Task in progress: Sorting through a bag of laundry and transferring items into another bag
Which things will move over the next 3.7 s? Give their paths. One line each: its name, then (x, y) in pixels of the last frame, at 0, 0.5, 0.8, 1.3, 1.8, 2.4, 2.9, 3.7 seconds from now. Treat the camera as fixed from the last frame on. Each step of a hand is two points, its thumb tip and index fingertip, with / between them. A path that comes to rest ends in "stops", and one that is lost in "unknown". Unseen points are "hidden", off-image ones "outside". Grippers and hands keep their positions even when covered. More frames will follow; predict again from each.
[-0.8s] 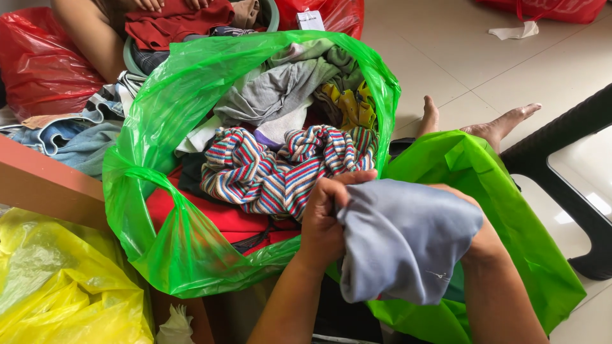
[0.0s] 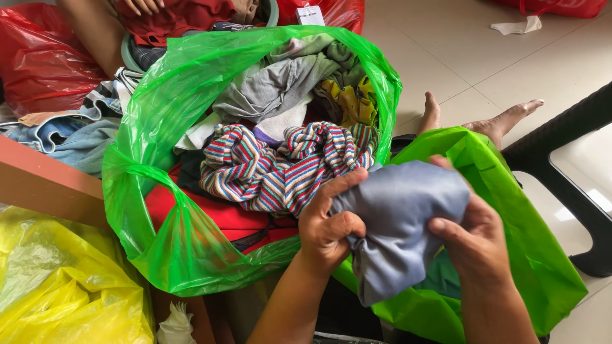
gray-blue garment: (402, 226) (391, 235) (375, 219) (343, 219) (339, 209) (407, 194) (415, 239) (516, 223)
left hand: (373, 227)/(370, 228) (354, 215)/(350, 230) (332, 210)/(329, 227) (289, 206)/(279, 185) (290, 221)/(273, 194) (370, 274)/(337, 186) (410, 270)/(384, 215) (426, 252)/(420, 222)
right hand: (430, 227)/(436, 187) (409, 269)/(407, 212) (386, 266)/(382, 215) (379, 275)/(376, 214) (387, 260)/(363, 223) (426, 245)/(431, 206) (441, 278)/(419, 257) (548, 250)/(531, 226)

